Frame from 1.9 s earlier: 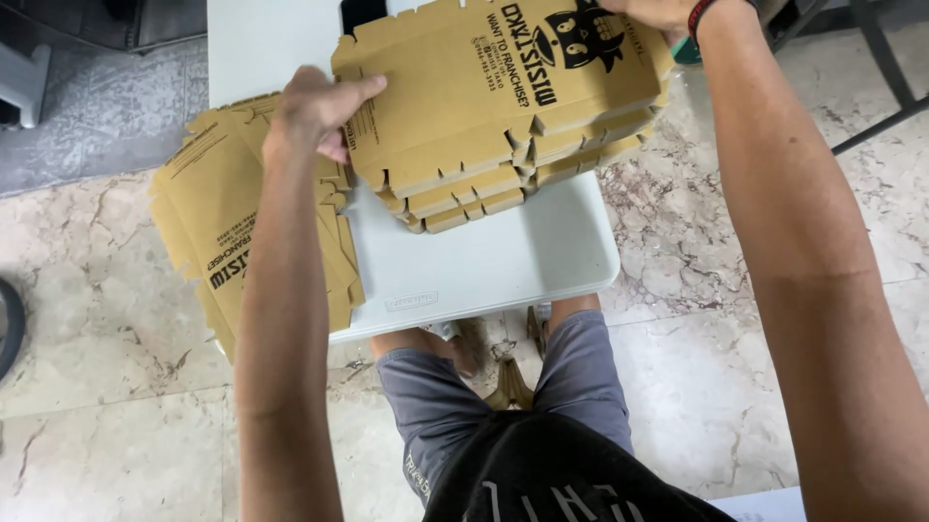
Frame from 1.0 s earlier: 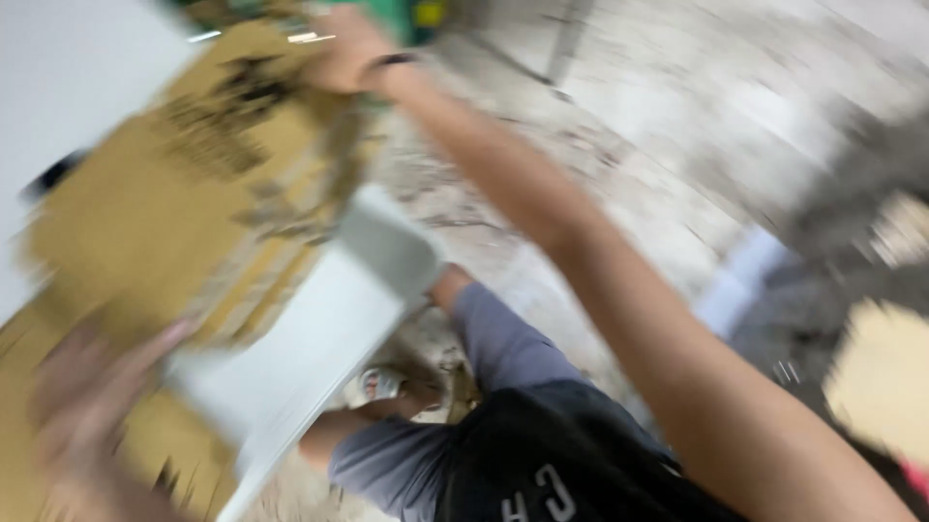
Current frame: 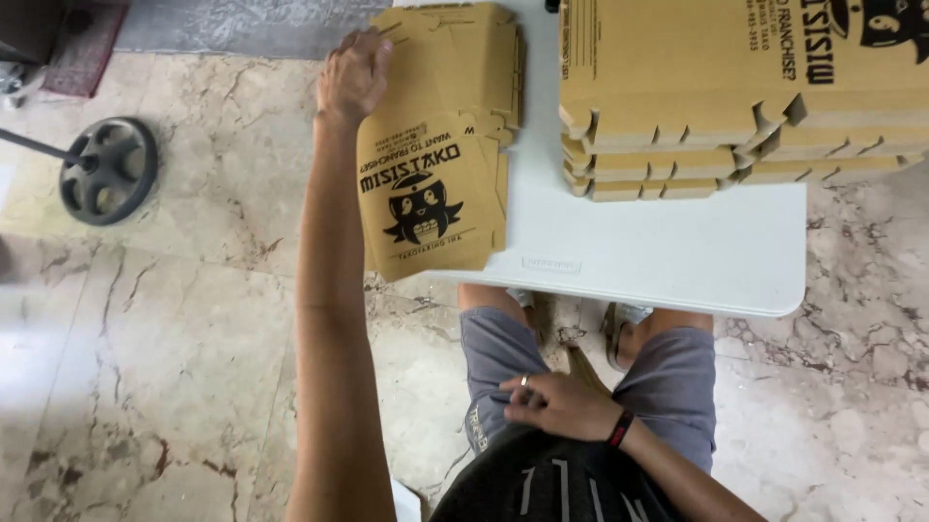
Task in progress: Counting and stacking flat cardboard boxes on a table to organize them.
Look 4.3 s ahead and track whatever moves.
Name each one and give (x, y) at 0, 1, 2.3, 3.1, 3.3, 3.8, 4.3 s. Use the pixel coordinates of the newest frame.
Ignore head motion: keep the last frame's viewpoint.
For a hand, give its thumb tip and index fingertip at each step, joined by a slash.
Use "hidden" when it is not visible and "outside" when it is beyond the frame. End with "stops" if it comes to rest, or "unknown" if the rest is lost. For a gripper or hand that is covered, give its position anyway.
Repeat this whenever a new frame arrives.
bundle of flat cardboard boxes: (433, 145) (433, 109) (413, 140) (430, 292) (439, 315) (501, 286) (683, 197)
left hand: (385, 43)/(370, 26) (460, 64)/(451, 16) (395, 73)/(363, 77) (363, 187)/(380, 107) (363, 223)/(394, 141) (365, 226)/(363, 147) (552, 209)/(539, 194)
right hand: (509, 417)/(499, 391) (447, 275)/(421, 288) (455, 251)/(449, 251) (473, 292)/(455, 294) (487, 307)/(466, 304) (652, 340)/(647, 307) (880, 222)/outside

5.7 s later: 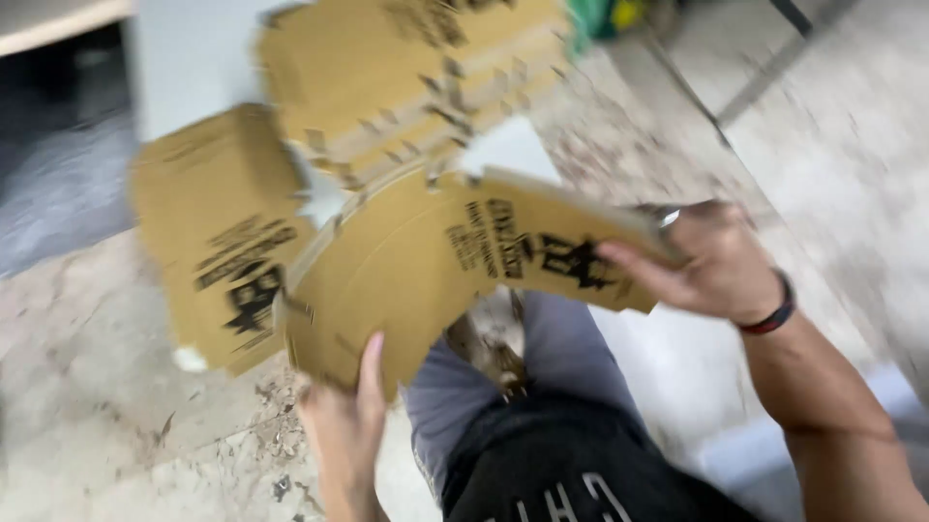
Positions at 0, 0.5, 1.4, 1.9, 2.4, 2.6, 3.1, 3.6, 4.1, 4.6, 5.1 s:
bundle of flat cardboard boxes: (450, 254) (492, 332) (465, 390) (461, 401) (470, 413) (467, 425) (480, 438) (482, 441) (480, 429) (482, 422) (480, 416)
right hand: (597, 255)/(667, 275) (567, 281)/(573, 253) (452, 311)/(496, 312) (431, 355)/(467, 341) (418, 384)/(457, 370) (421, 401)/(452, 379) (547, 436)/(517, 424) (538, 429)/(513, 426) (534, 437)/(492, 407) (526, 411)/(478, 366) (531, 441)/(486, 403)

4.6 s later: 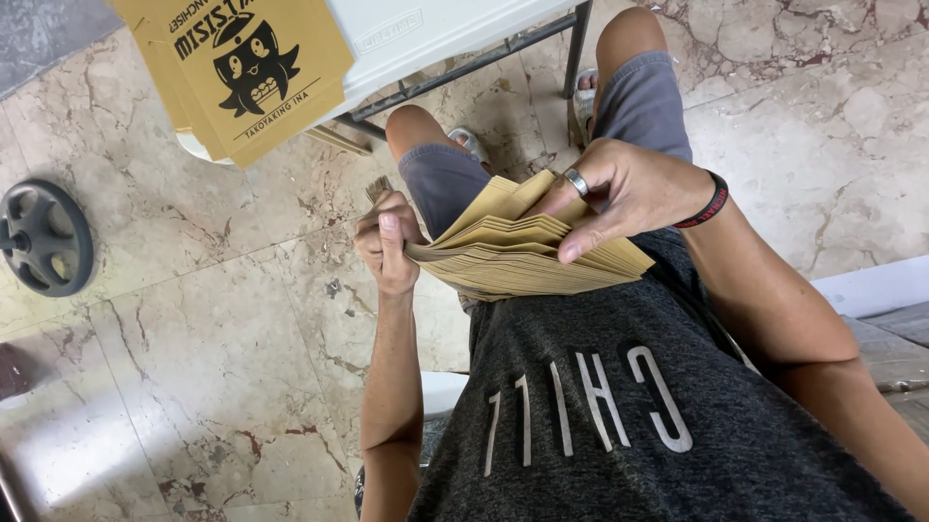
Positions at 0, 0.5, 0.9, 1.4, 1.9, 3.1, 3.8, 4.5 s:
right hand: (563, 239)/(509, 179) (563, 274)/(514, 226) (562, 259)/(518, 221) (552, 226)/(504, 213) (551, 261)/(513, 220) (546, 264)/(504, 205) (538, 231)/(504, 195) (533, 259)/(506, 201)

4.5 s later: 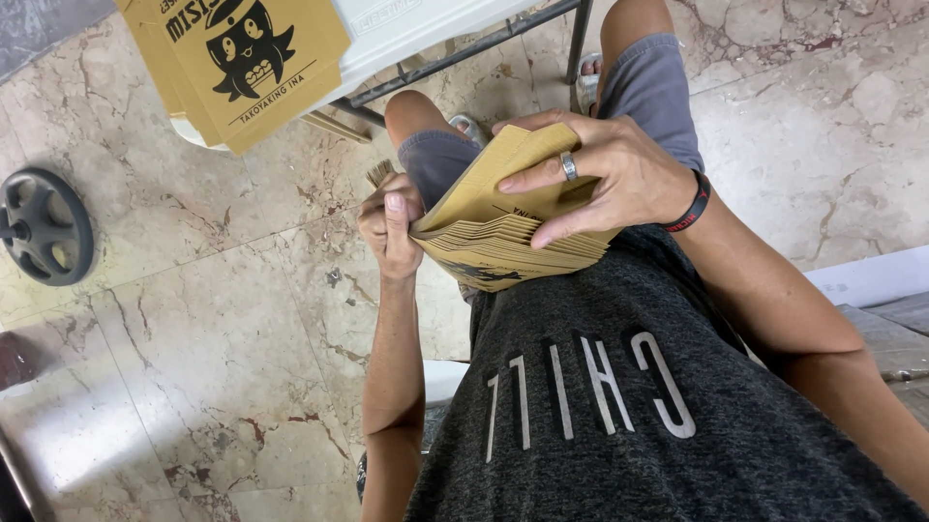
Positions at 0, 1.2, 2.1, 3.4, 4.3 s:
bundle of flat cardboard boxes: (505, 218) (524, 190) (615, 198) (525, 156) hidden
thin bundle of flat cardboard boxes: hidden hidden (333, 260) outside outside
left hand: (397, 196)/(410, 236) (573, 50)/(582, 83) (226, 320)/(237, 274) (425, 183)/(431, 182) outside
right hand: (534, 247)/(507, 187) (635, 157)/(639, 157) (504, 131)/(496, 147) (667, 71)/(731, 60) unknown

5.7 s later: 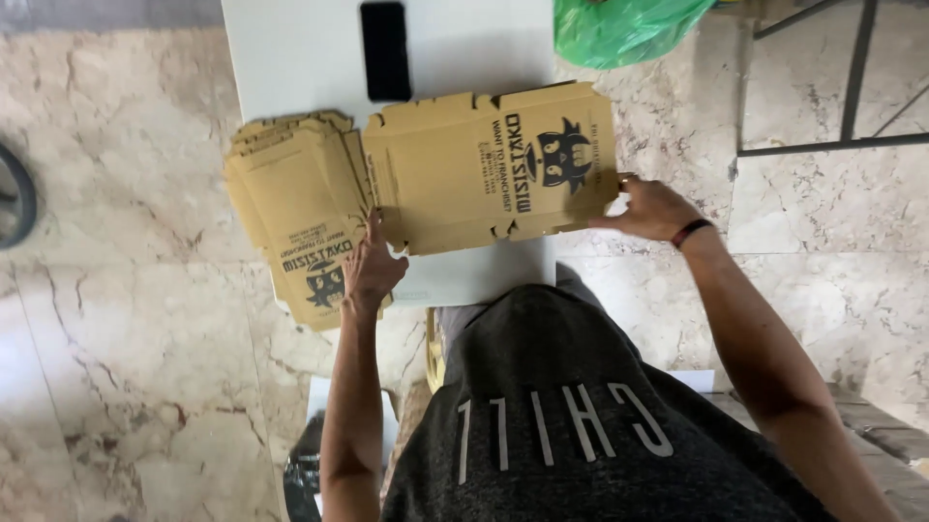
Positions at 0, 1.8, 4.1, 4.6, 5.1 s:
tall stack of flat cardboard boxes: (491, 167) (505, 162) (500, 199) (470, 218) (492, 195)
left hand: (404, 266)/(370, 206) (450, 258)/(440, 269) unknown
right hand: (588, 217)/(620, 182) (456, 89)/(468, 75) (616, 127)/(589, 168) (626, 141)/(589, 163) (644, 135)/(606, 153)

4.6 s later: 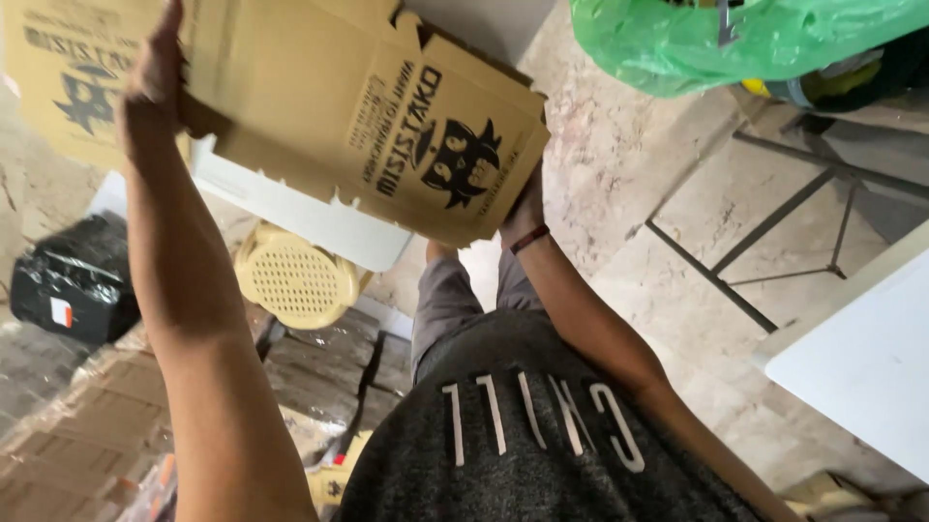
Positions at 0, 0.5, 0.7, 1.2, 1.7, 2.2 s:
tall stack of flat cardboard boxes: (363, 109) (410, 98) (411, 88) (428, 59) (529, 81) hidden
left hand: outside/(240, 29) (188, 2)/(223, 12) outside outside (332, 314)/(340, 305) (333, 291)/(351, 275)
right hand: (548, 155)/(504, 149) (568, 161)/(528, 148) (569, 159)/(530, 145) (583, 150)/(550, 129) (570, 307)/(579, 302) (603, 421)/(608, 426)

